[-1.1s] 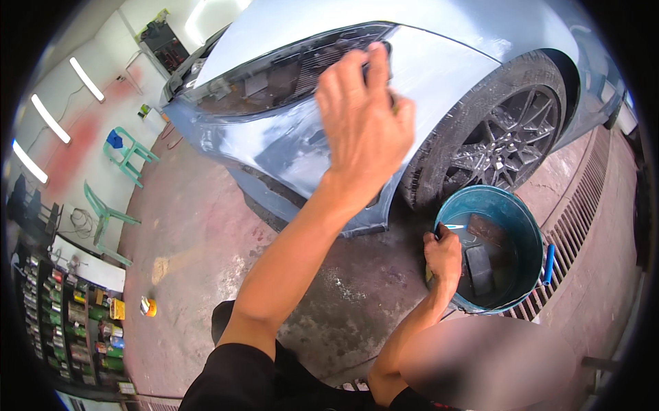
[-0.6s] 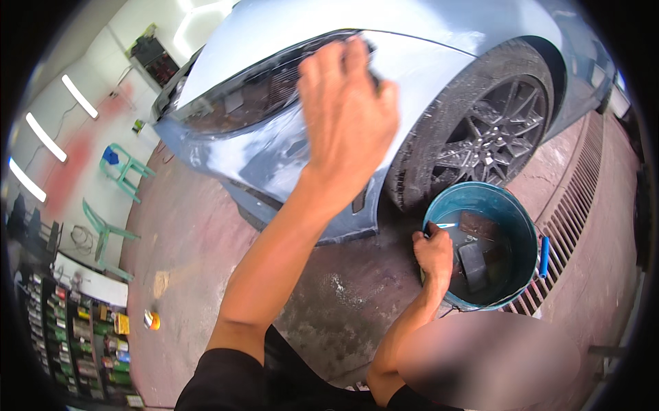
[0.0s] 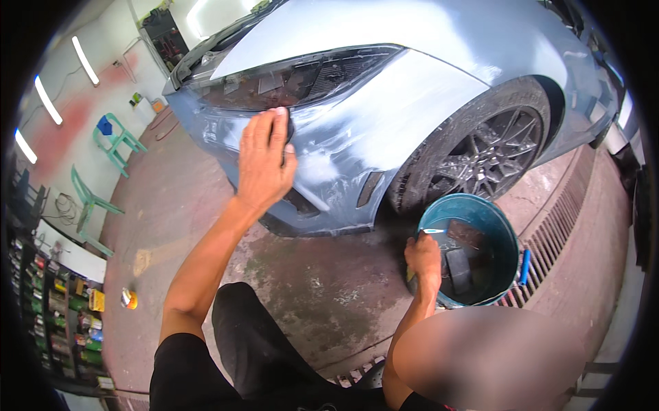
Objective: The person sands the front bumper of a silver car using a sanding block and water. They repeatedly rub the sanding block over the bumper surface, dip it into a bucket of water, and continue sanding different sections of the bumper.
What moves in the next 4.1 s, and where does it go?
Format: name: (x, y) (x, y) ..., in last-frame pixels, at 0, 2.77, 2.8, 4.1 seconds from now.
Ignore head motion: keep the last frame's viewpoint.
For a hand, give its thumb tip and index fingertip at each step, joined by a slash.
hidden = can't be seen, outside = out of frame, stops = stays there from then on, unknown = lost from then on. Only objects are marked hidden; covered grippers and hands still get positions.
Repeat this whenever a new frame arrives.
small yellow sanding block wrapped in dark sandpaper: (278, 127) (370, 265) (371, 265) hidden
left hand: (296, 145)/(297, 107) (361, 263)/(374, 267) (360, 263)/(372, 266) (409, 267)/(408, 264)
right hand: (412, 240)/(419, 240) (341, 200)/(370, 173) (363, 209)/(392, 190) (450, 267)/(452, 263)

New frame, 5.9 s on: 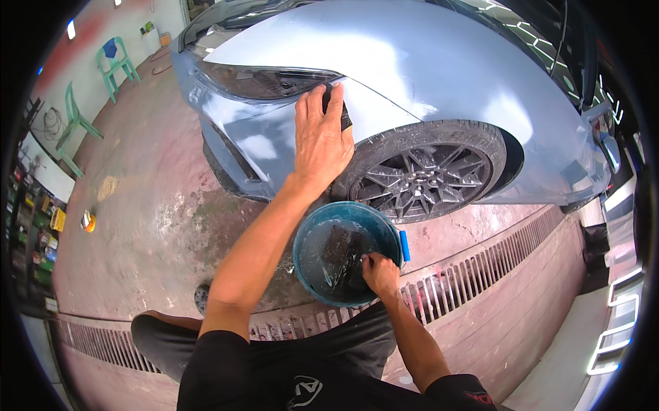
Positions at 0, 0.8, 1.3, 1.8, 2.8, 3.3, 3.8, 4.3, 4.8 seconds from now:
small yellow sanding block wrapped in dark sandpaper: (335, 106) (342, 104) (359, 97) (384, 109) (301, 156) (267, 162) (272, 160) (285, 155) (313, 160)
left hand: (337, 124)/(332, 88) (350, 135)/(364, 106) (352, 127)/(373, 100) (376, 141)/(398, 118) (299, 167)/(322, 154) (253, 181)/(276, 162) (281, 157)/(292, 150) (284, 153)/(302, 149) (308, 154)/(325, 146)

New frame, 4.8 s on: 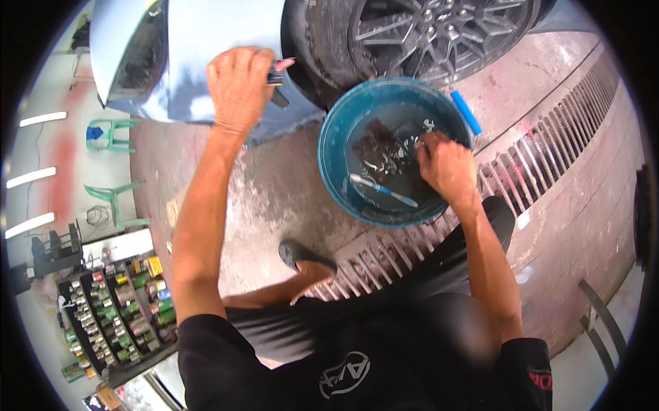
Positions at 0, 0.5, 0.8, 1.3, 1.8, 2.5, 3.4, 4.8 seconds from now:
small yellow sanding block wrapped in dark sandpaper: (268, 74) (255, 50) (234, 44) (230, 96) outside outside outside hidden
left hand: (262, 72)/(263, 52) (276, 56)/(277, 15) (275, 45)/(260, 8) (244, 85)/(225, 51) (200, 13)/outside outside outside (384, 162)/(375, 146)
right hand: (420, 148)/(424, 144) (414, 147)/(420, 144) (417, 150)/(423, 148) (419, 150)/(425, 148) (419, 148)/(424, 146) (416, 146)/(422, 145) (416, 147)/(423, 144) (407, 168)/(410, 160)

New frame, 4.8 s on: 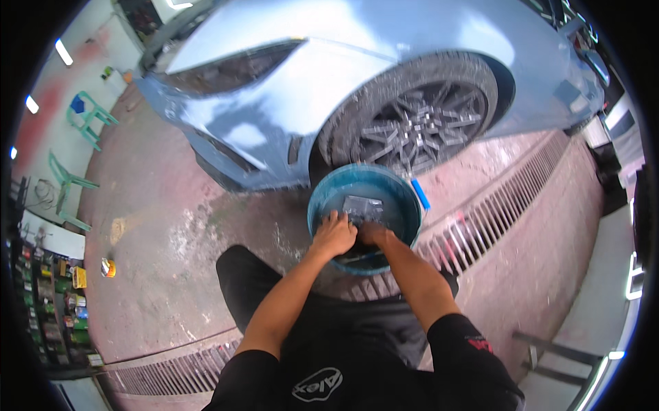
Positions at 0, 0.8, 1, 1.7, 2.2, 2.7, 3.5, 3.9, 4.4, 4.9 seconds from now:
small yellow sanding block wrapped in dark sandpaper: hidden (370, 219) (334, 210) (344, 217) (347, 204) (311, 171) (293, 65) (294, 58) (293, 53) (297, 50)
left hand: (353, 226)/(345, 215) (358, 222)/(353, 206) (338, 216)/(331, 200) (346, 217)/(341, 203) (355, 211)/(341, 193) (316, 175)/(313, 160) (283, 79)/(294, 53) (292, 67)/(302, 46) (292, 60)/(303, 43) (289, 59)/(302, 43)
right hand: (362, 239)/(364, 234) (389, 237)/(391, 236) (362, 190)/(362, 199) (305, 112)/(309, 75) (353, 197)/(354, 199) (386, 186)/(395, 177) (397, 206)/(401, 201) stops

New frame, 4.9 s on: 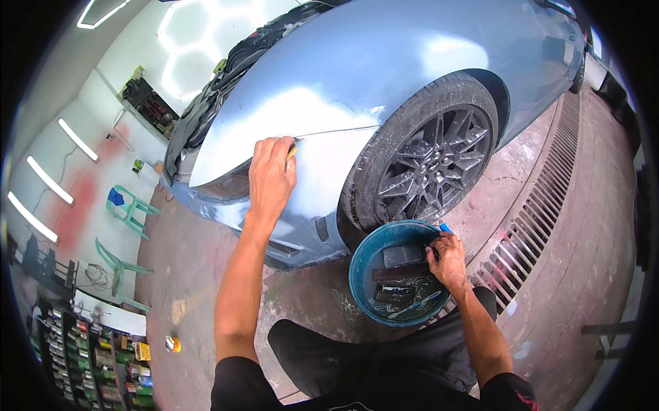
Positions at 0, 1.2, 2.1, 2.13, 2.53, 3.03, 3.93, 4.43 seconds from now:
small yellow sanding block wrapped in dark sandpaper: (288, 149) (287, 148) (289, 150) (289, 150) (286, 152) (280, 163) (266, 188) (385, 269)
left hand: (285, 158)/(290, 142) (284, 158)/(292, 140) (283, 162)/(291, 144) (283, 162)/(291, 143) (282, 163)/(288, 145) (277, 171)/(282, 154) (269, 192)/(272, 178) (391, 271)/(374, 250)

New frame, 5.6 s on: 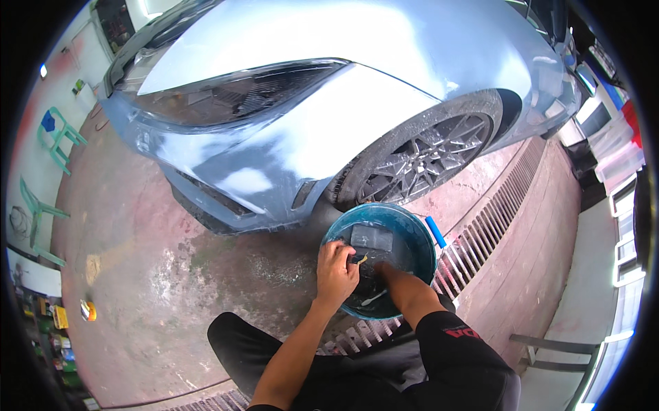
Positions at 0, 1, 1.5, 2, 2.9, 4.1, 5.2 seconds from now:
small yellow sanding block wrapped in dark sandpaper: (354, 259) (354, 251) (346, 250) stops
olive green cloth: hidden hidden (377, 274) (394, 265) stops
left hand: (349, 260)/(351, 248) (357, 260)/(350, 241) (353, 248)/(342, 246) (349, 246)/(338, 245) (353, 249)/(343, 249) (355, 249)/(350, 244) (361, 252)/(348, 246)
right hand: (370, 273)/(369, 270) (358, 270)/(361, 263) (377, 241)/(375, 233) (385, 234)/(380, 231) (352, 274)/(356, 274) (379, 274)/(371, 269) (373, 242)/(363, 236)

